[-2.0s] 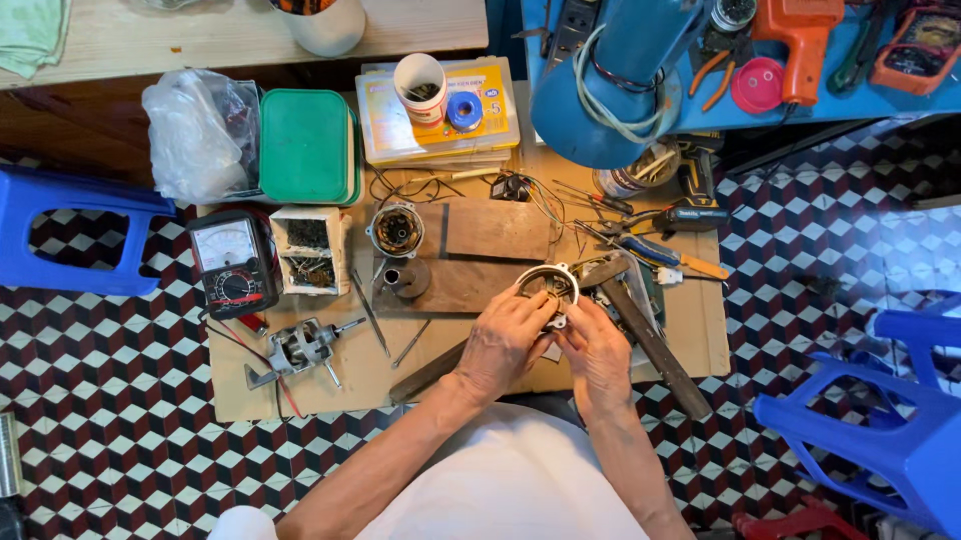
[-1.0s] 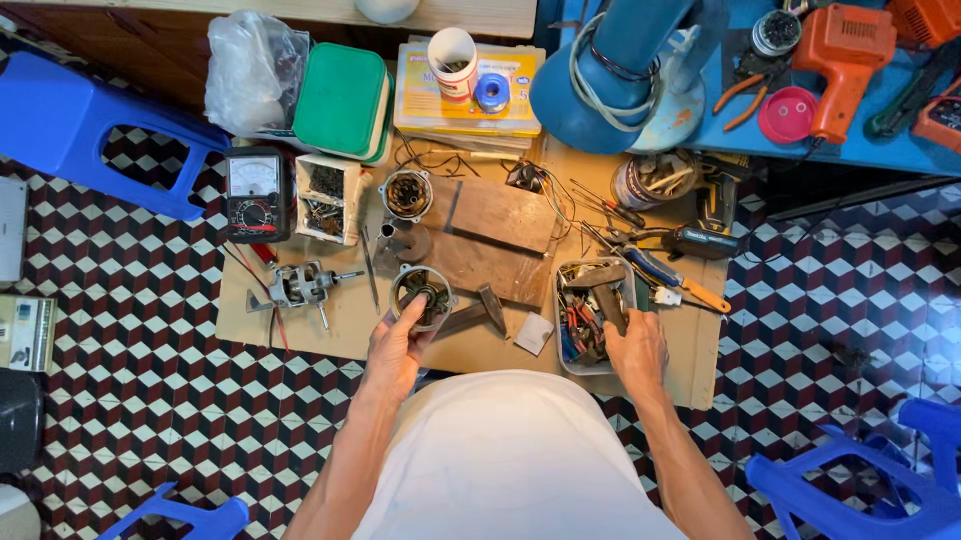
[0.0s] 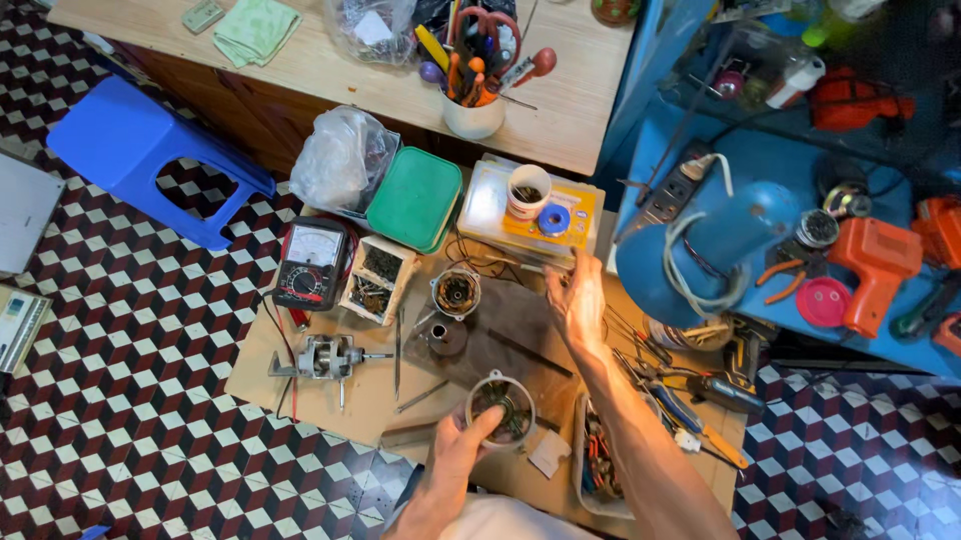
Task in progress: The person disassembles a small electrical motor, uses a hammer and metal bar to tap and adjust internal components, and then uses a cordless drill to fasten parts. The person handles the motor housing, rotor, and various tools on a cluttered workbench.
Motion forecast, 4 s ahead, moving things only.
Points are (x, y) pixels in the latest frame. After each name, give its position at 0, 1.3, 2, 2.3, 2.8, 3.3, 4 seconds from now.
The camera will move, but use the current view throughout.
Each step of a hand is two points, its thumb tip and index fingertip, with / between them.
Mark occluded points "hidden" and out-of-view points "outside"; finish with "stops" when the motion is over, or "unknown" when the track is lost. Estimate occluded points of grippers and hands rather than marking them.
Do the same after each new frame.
round metal motor end cap: (500, 411) (552, 334) stops
smaller cross-peen hammer: (420, 432) (420, 432) (420, 432) (420, 432) (420, 432) (472, 424) (482, 398)
left hand: (494, 414)/(501, 406) (545, 337)/(538, 325) (538, 336)/(533, 322) (537, 336)/(535, 322) (541, 335)/(535, 320) (464, 429)/(461, 410) (498, 430)/(482, 407)
right hand: (549, 271)/(575, 248) (564, 342)/(567, 335) (566, 336)/(567, 329) (567, 337)/(567, 329) (567, 336)/(568, 331) (637, 463)/(656, 459) (627, 463)/(642, 454)

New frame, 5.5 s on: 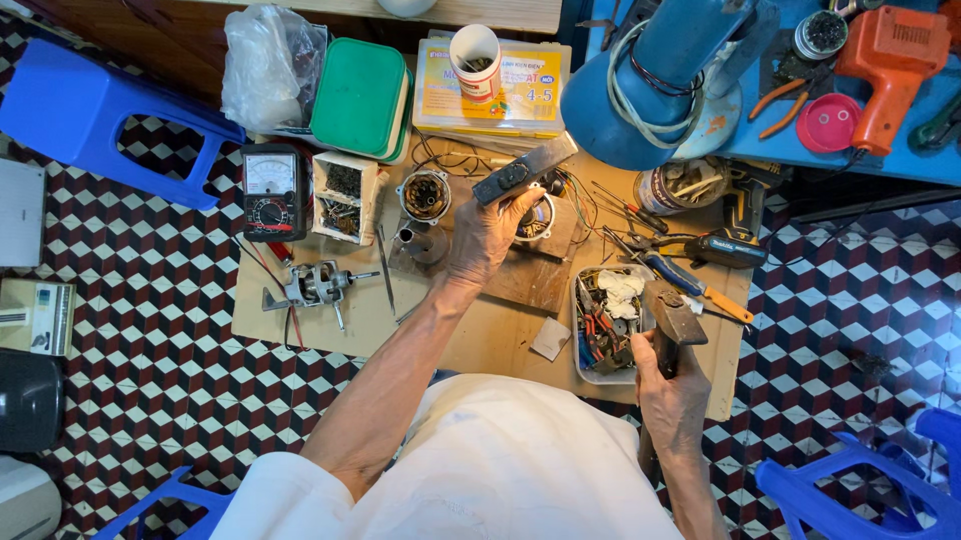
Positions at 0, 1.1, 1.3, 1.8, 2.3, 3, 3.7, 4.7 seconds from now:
round metal motor end cap: (532, 216) (532, 216) (532, 216) (532, 216) (532, 216) (516, 186) (536, 182) (531, 194)
large hammer with long dark handle: (668, 345) (552, 233) (525, 225) (625, 337) (618, 337) (635, 300) stops
smaller cross-peen hammer: (514, 180) (524, 196) (508, 195) (447, 264) (433, 335) (413, 305) stops
left hand: (538, 200)/(523, 172) (542, 213)/(524, 185) (540, 208)/(529, 179) (467, 273)/(454, 261) (474, 333)/(471, 318) (533, 198)/(513, 152) (510, 165)/(528, 159) (493, 177)/(543, 175)
right hand: (638, 341)/(639, 344) (577, 223)/(611, 153) (563, 243)/(568, 193) (625, 350)/(641, 320) (614, 346)/(641, 325) (596, 270)/(598, 262) (560, 195)/(556, 176) (544, 197)/(568, 175)

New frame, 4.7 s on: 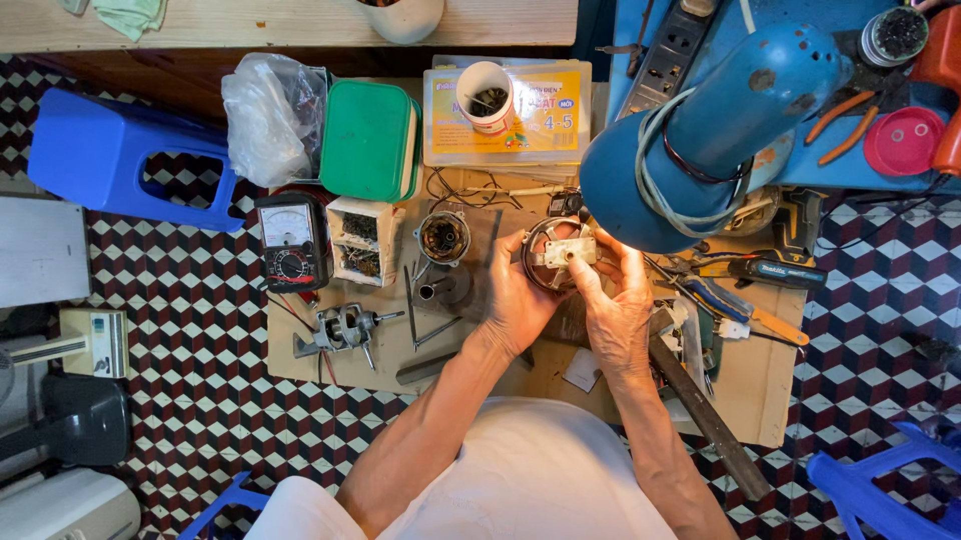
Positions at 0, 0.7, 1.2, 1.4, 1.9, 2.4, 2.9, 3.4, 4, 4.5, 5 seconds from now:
round metal motor end cap: (559, 253) (487, 322) (493, 298) (509, 297) (534, 277) (553, 275) (554, 280) (540, 268) (538, 270) (540, 272) (537, 279)
thin metal rod tool with dark handle: hidden hidden hidden hidden hidden (720, 309) (653, 302) (615, 302) (577, 304) stops
left hand: (515, 231)/(569, 223) (461, 296)/(498, 295) (472, 274)/(492, 277) (494, 274)/(503, 276) (524, 276)/(530, 263) (546, 274)/(549, 266) (557, 287)/(556, 267) (550, 282)/(543, 261) (547, 289)/(532, 264) (543, 296)/(537, 271) (544, 297)/(539, 275)
right hand: (575, 261)/(599, 229) (631, 324)/(628, 312) (683, 293)/(687, 289) (661, 274)/(664, 268) (661, 266)/(665, 257) (752, 306)/(745, 300) (673, 304)/(672, 294) (641, 320)/(641, 308) (590, 328)/(600, 312) (598, 325)/(582, 341) (585, 338)/(600, 341)

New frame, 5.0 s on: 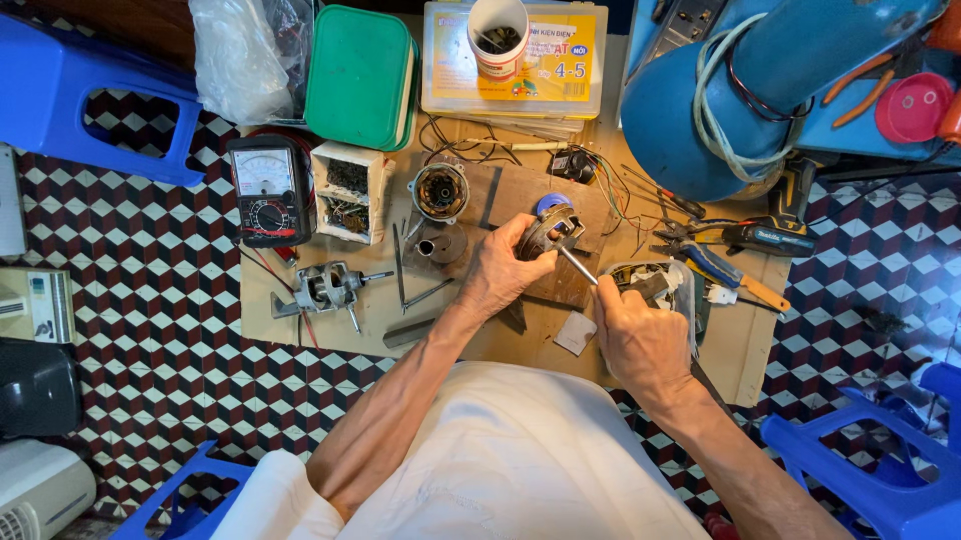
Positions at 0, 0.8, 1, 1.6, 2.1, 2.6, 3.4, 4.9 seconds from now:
round metal motor end cap: (550, 235) (550, 231) (545, 230) (568, 205) (589, 209) (592, 214) (592, 220) (603, 243)
thin metal rod tool with dark handle: (584, 272) (581, 273) (580, 270) (673, 247) hidden hidden hidden hidden
left hand: (553, 256)/(548, 233) (549, 253)/(543, 234) (551, 251)/(542, 227) (544, 209)/(553, 194) (558, 216)/(568, 189) (558, 217)/(572, 202) (581, 222)/(587, 201) (575, 239)/(587, 224)
right hand: (594, 300)/(609, 304) (587, 292)/(594, 303) (587, 289)/(602, 297) (675, 259)/(679, 248) (656, 244)/(657, 229) (621, 241)/(641, 209) (625, 239)/(623, 218) (637, 253)/(617, 227)

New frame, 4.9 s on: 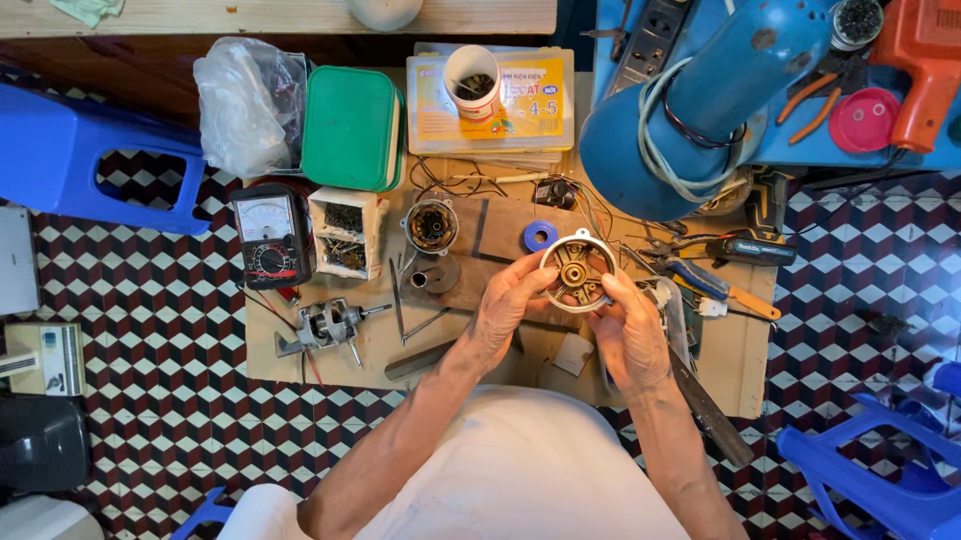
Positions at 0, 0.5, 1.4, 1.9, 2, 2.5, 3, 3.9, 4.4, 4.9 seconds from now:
round metal motor end cap: (577, 273) (569, 277) (549, 289) (542, 305) (539, 307) (544, 303) (535, 299) (440, 210) (430, 217) (440, 214)
left hand: (548, 272)/(561, 256) (541, 276)/(555, 263) (547, 289)/(539, 272) (531, 304)/(527, 289) (529, 307)/(524, 290) (553, 330)/(523, 269) (536, 306)/(526, 274) (407, 272)/(396, 254) (440, 260)/(400, 199) (444, 253)/(425, 202)
right hand: (609, 281)/(590, 257) (607, 273)/(582, 263) (585, 289)/(570, 274) (574, 304)/(562, 290) (569, 307)/(559, 293) (582, 309)/(571, 294) (584, 301)/(573, 283) (427, 241)/(467, 180) (426, 247)/(460, 196) (422, 240)/(460, 195)

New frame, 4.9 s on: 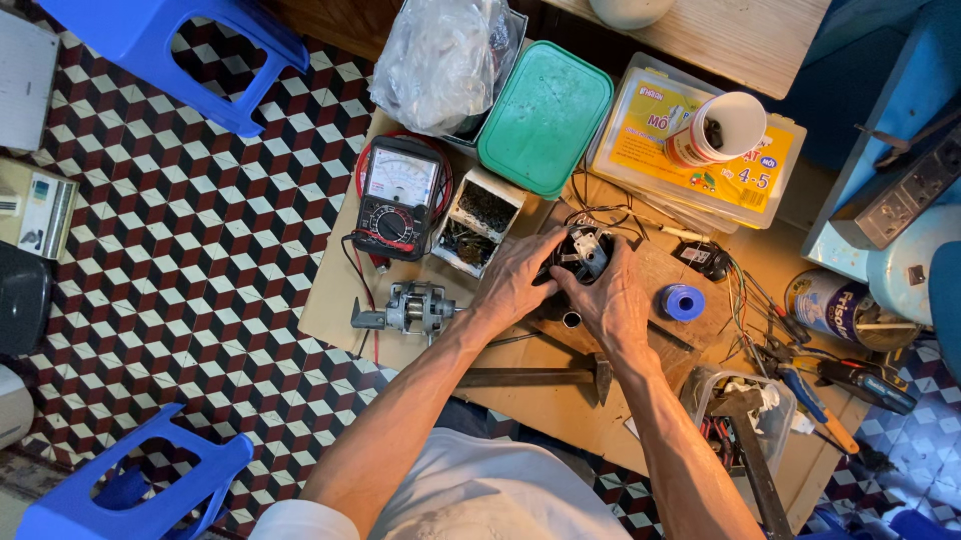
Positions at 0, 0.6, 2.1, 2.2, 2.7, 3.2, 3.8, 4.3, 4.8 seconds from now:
round metal motor end cap: (583, 252) (628, 228) (580, 262) (581, 261) (582, 261) (582, 260) (576, 254) stops
left hand: (555, 285)/(562, 228) (591, 260)/(575, 199) (583, 293)/(570, 231) (582, 292)/(569, 232) (580, 296)/(568, 225) (578, 294)/(572, 228) (544, 272)/(540, 232) (483, 339)/(488, 340) (495, 323)/(491, 315)
right hand: (553, 271)/(608, 238) (606, 233)/(668, 212) (599, 273)/(610, 266) (597, 273)/(609, 265) (596, 273)/(614, 263) (625, 349)/(627, 344) (725, 453)/(704, 440) (726, 432)/(733, 413) (692, 441)/(703, 421)

